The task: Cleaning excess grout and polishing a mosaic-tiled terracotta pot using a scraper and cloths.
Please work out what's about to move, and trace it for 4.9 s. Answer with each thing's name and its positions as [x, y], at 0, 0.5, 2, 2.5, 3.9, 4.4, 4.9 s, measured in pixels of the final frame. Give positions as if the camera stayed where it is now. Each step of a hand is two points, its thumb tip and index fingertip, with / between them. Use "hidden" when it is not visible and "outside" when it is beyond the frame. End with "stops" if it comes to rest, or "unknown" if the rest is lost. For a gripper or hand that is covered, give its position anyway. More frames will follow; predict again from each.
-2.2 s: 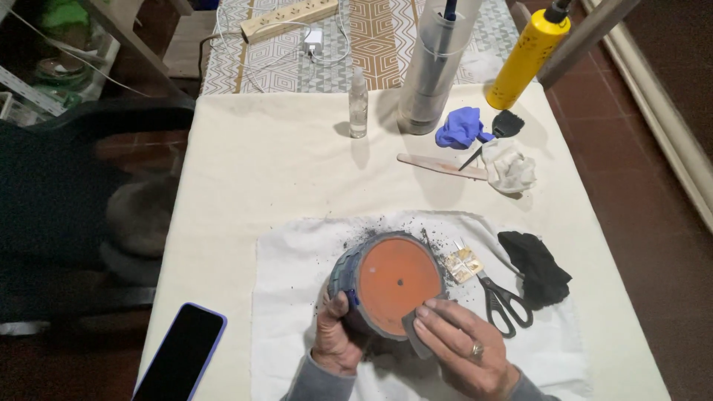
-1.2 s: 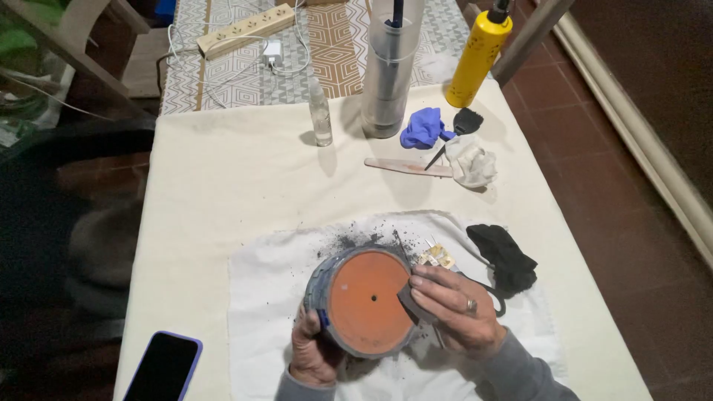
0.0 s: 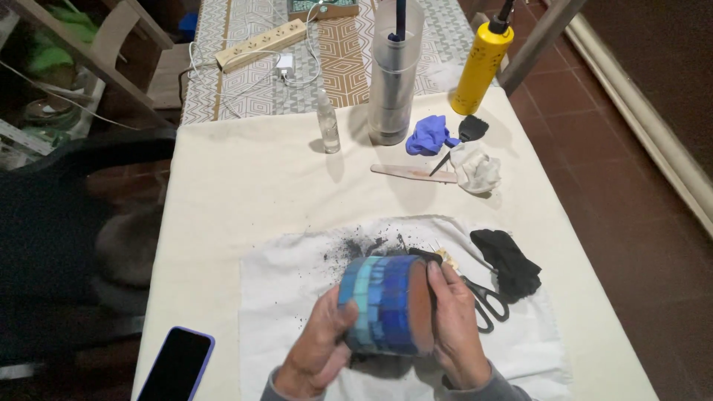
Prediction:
blue mosaic terracotta pot: [385, 304] [372, 303] [367, 313] [362, 311] [363, 317] [374, 302] [367, 296]
dark gray sandpaper piece: [427, 258] [403, 263] [397, 269] [392, 284] [385, 270] [420, 253] [414, 260]
left hand: [364, 317]/[380, 277] [347, 315]/[352, 284] [356, 335]/[355, 287] [358, 342]/[354, 291] [348, 333]/[353, 282] [331, 308]/[353, 273] [371, 332]/[361, 292]
right hand: [430, 268]/[412, 265] [407, 289]/[400, 272] [388, 317]/[382, 303] [381, 336]/[372, 319] [375, 315]/[370, 297] [432, 256]/[426, 243] [421, 270]/[412, 260]

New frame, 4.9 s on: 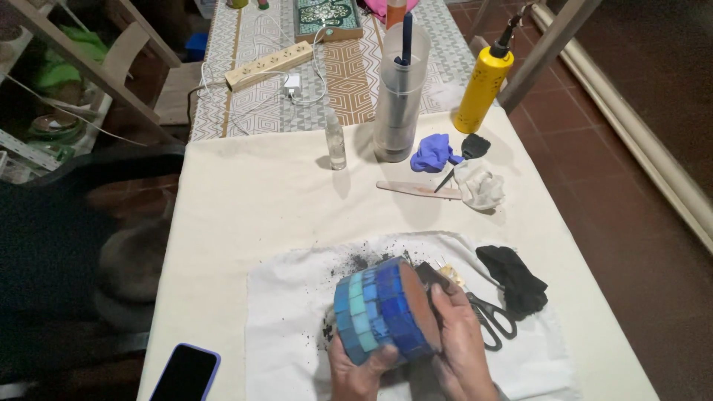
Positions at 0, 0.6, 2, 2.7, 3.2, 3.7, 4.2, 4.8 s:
blue mosaic terracotta pot: [385, 312] [385, 331] [393, 328] [393, 333] [387, 336] [391, 330] [385, 333] [383, 329]
dark gray sandpaper piece: [431, 277] [392, 277] [397, 313] [394, 318] [416, 291] [404, 312] [407, 306] [407, 305]
left hand: [392, 348]/[381, 308] [357, 329]/[370, 293] [363, 341]/[378, 308] [364, 344]/[378, 312] [363, 344]/[372, 307] [363, 351]/[376, 306] [360, 353]/[374, 308] [358, 356]/[371, 308]
right hand: [439, 288]/[429, 278] [402, 318]/[389, 293] [395, 362]/[385, 346] [395, 363]/[384, 348] [407, 336]/[398, 316] [391, 355]/[384, 340] [392, 348]/[388, 336] [388, 354]/[382, 339]

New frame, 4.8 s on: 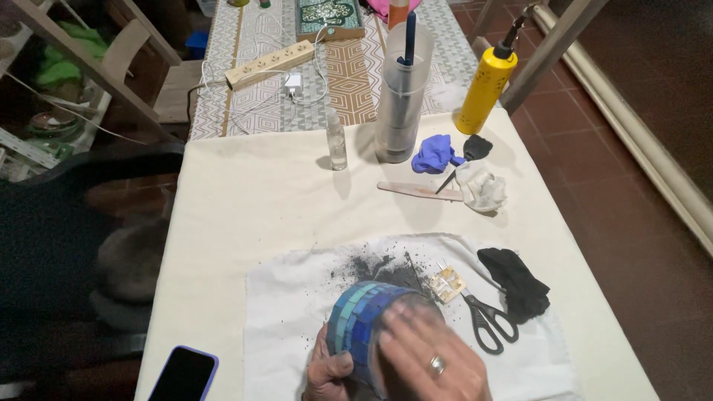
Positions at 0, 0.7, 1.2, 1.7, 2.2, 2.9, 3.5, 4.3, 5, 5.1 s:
blue mosaic terracotta pot: [379, 332] [379, 335] [382, 331] [384, 329] [342, 312] [374, 314] [376, 318] [380, 338] [386, 337] [387, 343]
dark gray sandpaper piece: [403, 307] [398, 299] [371, 330] [432, 278] [430, 279] [422, 281] [414, 284] [392, 302] [391, 306] [384, 314]
left hand: [354, 360]/[367, 311] [355, 360]/[370, 307] [351, 364]/[365, 309] [342, 338]/[354, 303] [369, 367]/[350, 326] [364, 357]/[358, 300] [342, 328]/[355, 289] [361, 339]/[372, 310] [363, 337]/[376, 311] [364, 338]/[379, 310]
right hand: [384, 358]/[378, 343] [390, 344]/[384, 327] [377, 366]/[369, 346] [447, 283]/[436, 265] [442, 283]/[434, 265] [412, 310]/[402, 303] [430, 316]/[416, 284] [389, 339]/[379, 322] [384, 353]/[382, 348] [393, 343]/[385, 334]

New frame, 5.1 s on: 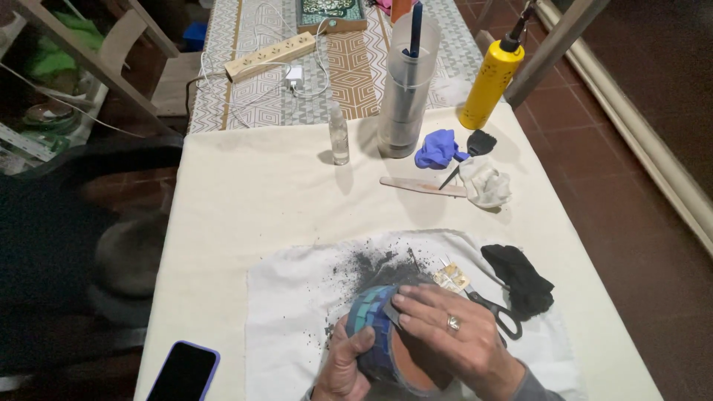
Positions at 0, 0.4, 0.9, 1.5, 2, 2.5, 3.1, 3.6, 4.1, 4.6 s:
dark gray sandpaper piece: [394, 307] [404, 308] [412, 300] [416, 303] [416, 299] [417, 298] [408, 316] [413, 307] [405, 315] [410, 306]
right hand: [403, 336]/[396, 328] [400, 349]/[394, 339] [406, 351]/[400, 341] [410, 358]/[405, 349] [405, 355]/[404, 348] [408, 355]/[407, 346] [403, 359]/[403, 349] [407, 352]/[405, 342] [401, 356]/[400, 343] [404, 348]/[402, 338]

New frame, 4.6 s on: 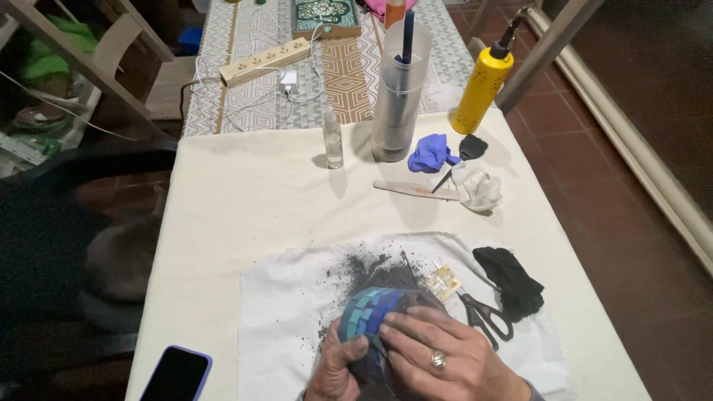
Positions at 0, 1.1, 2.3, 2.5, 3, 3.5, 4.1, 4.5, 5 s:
blue mosaic terracotta pot: [391, 335] [386, 331] [379, 335] [377, 333] [375, 336] [376, 334] [334, 305] [385, 324] [382, 302]
dark gray sandpaper piece: [401, 310] [393, 304] [410, 295] [400, 295] [413, 292] [438, 285] [470, 281] [433, 260] [421, 272]
left hand: [369, 343]/[380, 307] [357, 339]/[369, 308] [363, 359]/[365, 291] [365, 361]/[363, 297] [361, 364]/[359, 292] [345, 352]/[357, 295] [368, 343]/[333, 310] [329, 310]/[361, 294] [398, 351]/[379, 308]
right hand: [396, 351]/[393, 342] [382, 346]/[372, 332] [408, 327]/[404, 308] [396, 335]/[395, 312] [409, 321]/[405, 304] [460, 307]/[441, 285] [474, 298]/[470, 268] [444, 267]/[445, 267] [432, 285]/[409, 287]

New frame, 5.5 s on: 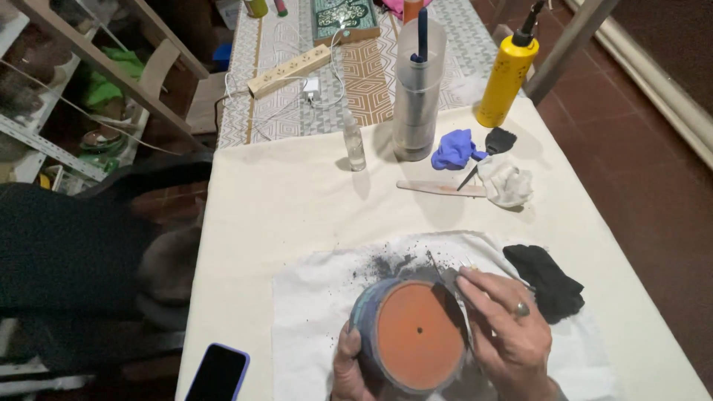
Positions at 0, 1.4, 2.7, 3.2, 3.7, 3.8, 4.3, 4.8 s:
blue mosaic terracotta pot: [405, 334] [417, 337] [418, 337] [418, 338] [429, 348] [428, 343] [418, 333] [415, 337]
dark gray sandpaper piece: [450, 281] [426, 299] [433, 292] [427, 296] [463, 270] [477, 263] [425, 313] [428, 310]
left hand: [364, 339]/[385, 299] [383, 337]/[400, 310] [385, 338]/[403, 312] [385, 337]/[401, 310] [395, 345]/[415, 314] [393, 343]/[413, 311] [383, 336]/[397, 311] [379, 336]/[395, 310]
right hand: [466, 313]/[460, 284] [431, 331]/[419, 319] [433, 325]/[422, 313] [431, 331]/[418, 320] [453, 303]/[445, 294] [473, 285]/[469, 276] [422, 349]/[414, 334] [422, 342]/[413, 329]

